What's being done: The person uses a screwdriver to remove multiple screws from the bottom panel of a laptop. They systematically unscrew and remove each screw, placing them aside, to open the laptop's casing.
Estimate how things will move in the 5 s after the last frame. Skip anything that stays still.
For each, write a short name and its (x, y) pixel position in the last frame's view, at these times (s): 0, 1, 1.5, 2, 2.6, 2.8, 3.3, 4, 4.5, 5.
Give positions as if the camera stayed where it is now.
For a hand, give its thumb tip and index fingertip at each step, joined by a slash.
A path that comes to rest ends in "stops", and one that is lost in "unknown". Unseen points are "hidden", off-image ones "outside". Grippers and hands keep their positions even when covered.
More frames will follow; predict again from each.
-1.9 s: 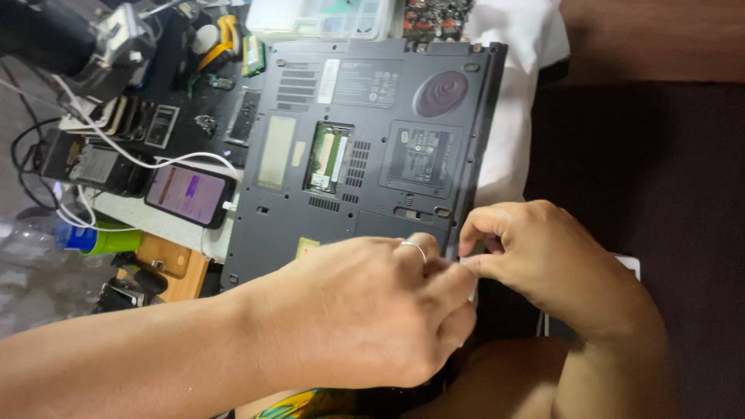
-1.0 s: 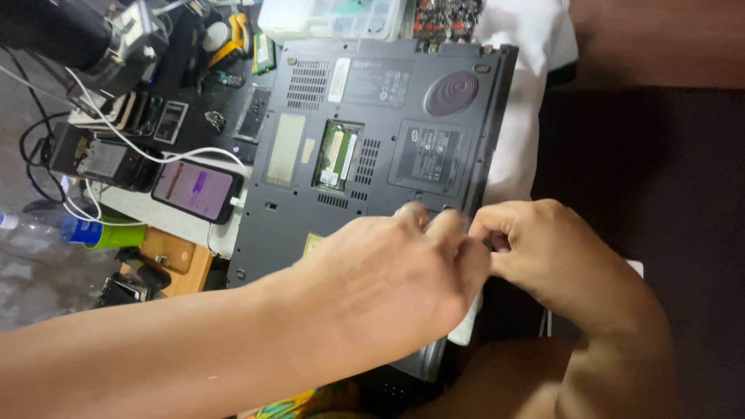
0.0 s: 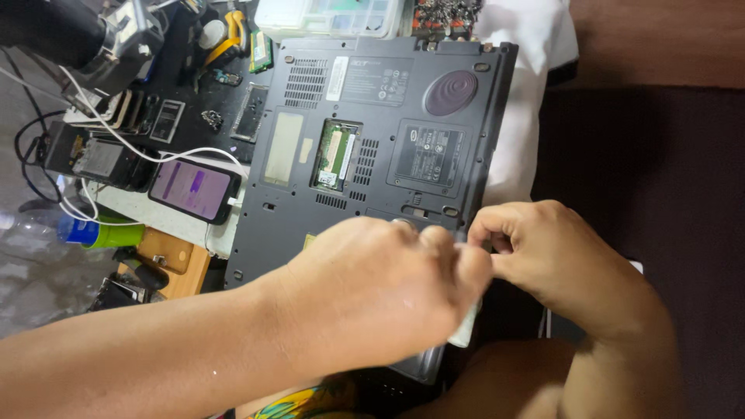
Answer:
precision screwdriver with red cap: hidden hidden hidden (426, 280) (442, 272) (441, 270) (438, 266) (435, 260) (407, 301) hidden
left hand: (432, 289)/(440, 259) (427, 297)/(450, 260) (427, 288)/(412, 274) (390, 314)/(404, 292) (395, 327)/(401, 297) (402, 338)/(407, 302) (409, 327)/(419, 291) (436, 296)/(454, 265) (407, 313)/(402, 300) (449, 327)/(443, 317)
right hand: (478, 263)/(482, 260) (483, 268)/(484, 267) (471, 270)/(486, 267) (468, 266)/(479, 262) (456, 263)/(474, 259) (455, 264)/(472, 257) (456, 264)/(473, 251) (423, 288)/(451, 268) (402, 302)/(428, 287) (436, 299)/(457, 326)

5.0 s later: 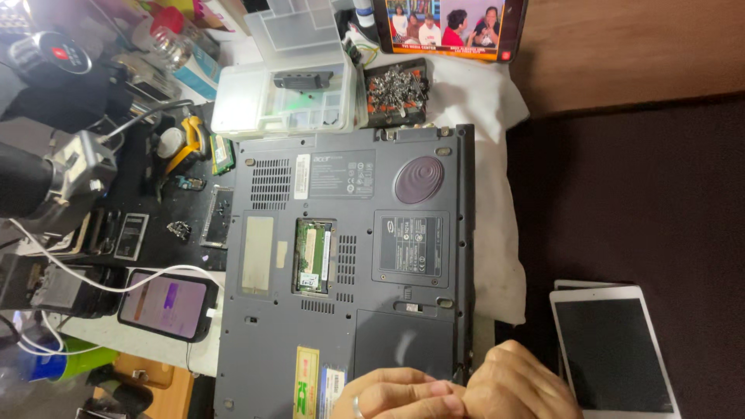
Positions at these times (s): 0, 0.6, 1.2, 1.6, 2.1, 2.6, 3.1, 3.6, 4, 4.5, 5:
precision screwdriver with red cap: hidden hidden hidden hidden outside (420, 397) (408, 371) (408, 368) (419, 379) (388, 359) (374, 365)
left hand: (470, 411)/(461, 403) (472, 409)/(462, 403) (473, 403)/(466, 406) (464, 412)/(452, 398) outside/(453, 391) (429, 390)/(405, 413) (424, 377)/(379, 369) (436, 374)/(356, 368) (433, 386)/(391, 390) (406, 368)/(364, 357) (393, 366)/(330, 373)
right hand: (450, 383)/(478, 408) (461, 358)/(480, 397) (448, 370)/(464, 392) (452, 387)/(461, 368) (524, 315)/(511, 276) (490, 302)/(491, 289) (474, 339)/(469, 326) (457, 336)/(473, 342) (451, 334)/(465, 330) (456, 333)/(467, 332) (450, 349)/(423, 341)

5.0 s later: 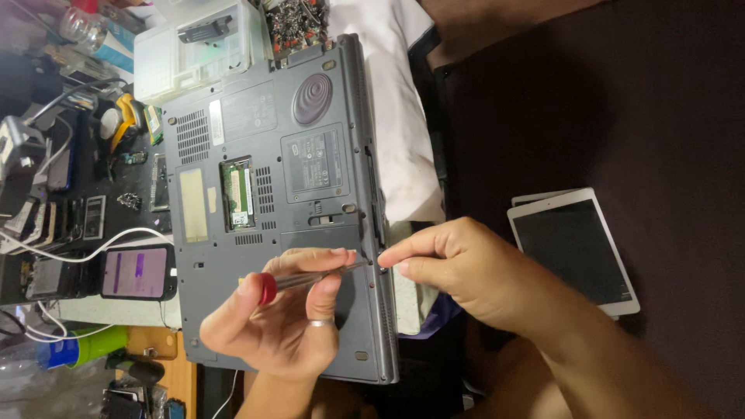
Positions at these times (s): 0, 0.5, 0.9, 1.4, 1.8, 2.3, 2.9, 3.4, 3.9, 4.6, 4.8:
precision screwdriver with red cap: (305, 279) (309, 285) (307, 282) (306, 282) (313, 278) (325, 282) (337, 289) (322, 274) (299, 284) (294, 275) (308, 270)
left hand: (333, 283)/(252, 285) (335, 289)/(258, 287) (345, 289)/(254, 289) (346, 282)/(244, 292) (349, 283)/(256, 274) (367, 288)/(279, 274) (362, 301)/(306, 280) (370, 279)/(263, 260) (341, 290)/(243, 279) (335, 281)/(244, 277) (337, 279)/(248, 270)
right hand: (394, 266)/(375, 266) (403, 276)/(377, 270) (409, 280)/(385, 271) (407, 273)/(389, 266) (418, 280)/(394, 267) (427, 284)/(405, 273) (427, 287)/(404, 274) (445, 294)/(421, 284) (452, 295)/(435, 288) (430, 267)/(421, 265) (391, 264)/(380, 242)

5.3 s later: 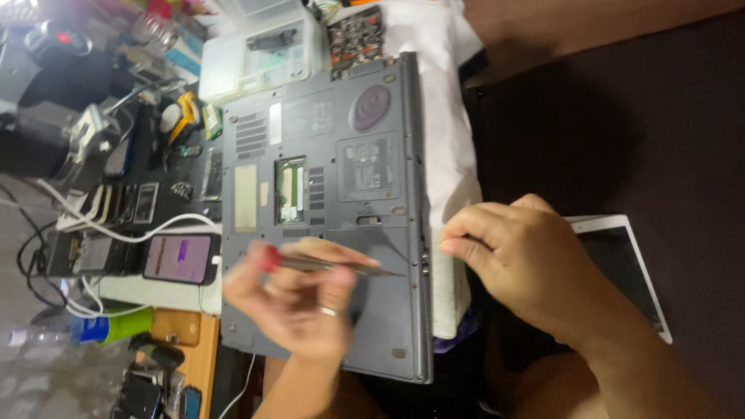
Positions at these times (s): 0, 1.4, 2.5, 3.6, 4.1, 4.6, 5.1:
precision screwdriver with red cap: (322, 265) (374, 295) (387, 306) hidden hidden hidden hidden
left hand: (349, 270)/(264, 245) (401, 302)/(349, 275) (409, 305)/(364, 301) (378, 345)/(377, 306) (368, 392)/(359, 353) (397, 334)/(375, 336) (395, 324)/(393, 300)
right hand: (441, 245)/(447, 249) (442, 261)/(444, 249) (441, 264)/(453, 261) (416, 322)/(439, 287) (413, 330)/(435, 299) (410, 321)/(434, 295) (425, 316)/(442, 299)

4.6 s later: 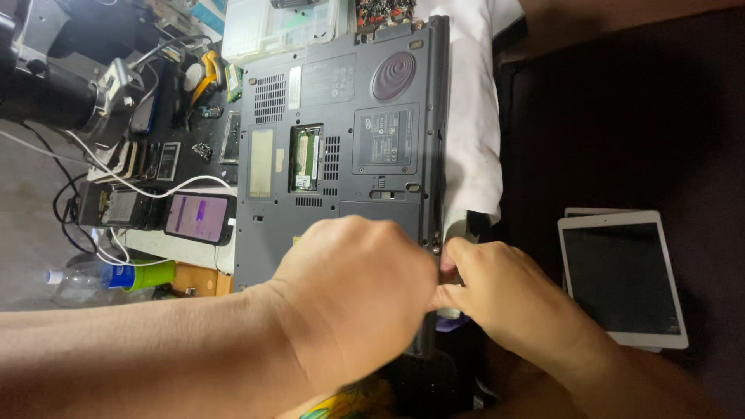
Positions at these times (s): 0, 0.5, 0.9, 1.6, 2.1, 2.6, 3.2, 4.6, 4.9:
left hand: (400, 310)/(379, 309) (399, 300)/(400, 276) (390, 306)/(397, 266) (401, 333)/(387, 317) (415, 323)/(397, 305) (407, 286)/(404, 278) (409, 326)/(402, 279) (405, 275)/(401, 275) (364, 261)/(328, 263)
right hand: (415, 298)/(443, 275) (431, 295)/(450, 280) (428, 300)/(449, 274) (423, 291)/(445, 267) (421, 262)/(424, 251) (423, 272)/(432, 264) (459, 245)/(442, 235) (435, 253)/(428, 243) (437, 226)/(424, 212)

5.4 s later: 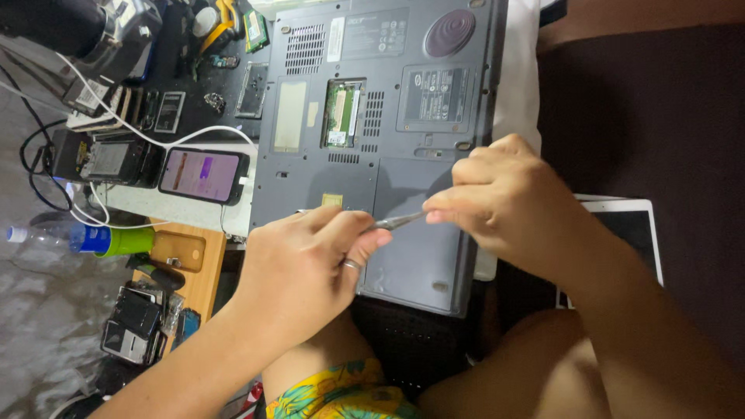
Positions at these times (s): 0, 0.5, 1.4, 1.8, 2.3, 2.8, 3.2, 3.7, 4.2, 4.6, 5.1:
precision screwdriver with red cap: (382, 225) (410, 314) (416, 308) hidden hidden hidden hidden hidden hidden hidden hidden
left hand: (383, 238)/(364, 232) (393, 333)/(391, 311) (380, 362)/(388, 320) (413, 388)/(402, 341) (413, 360)/(426, 319) (417, 386)/(408, 340) (432, 350)/(431, 318) (449, 373)/(425, 350) (435, 386)/(428, 345) (426, 366)/(409, 341) (420, 378)/(435, 334)
right hand: (430, 221)/(435, 216) (496, 234)/(531, 249) (443, 317)/(500, 325) (443, 315)/(499, 325) (450, 306)/(430, 300) (449, 309)/(451, 333) (443, 331)/(453, 310) (443, 330)/(441, 310) (435, 333)/(447, 330) (449, 309)/(450, 297) (442, 323)/(442, 317)

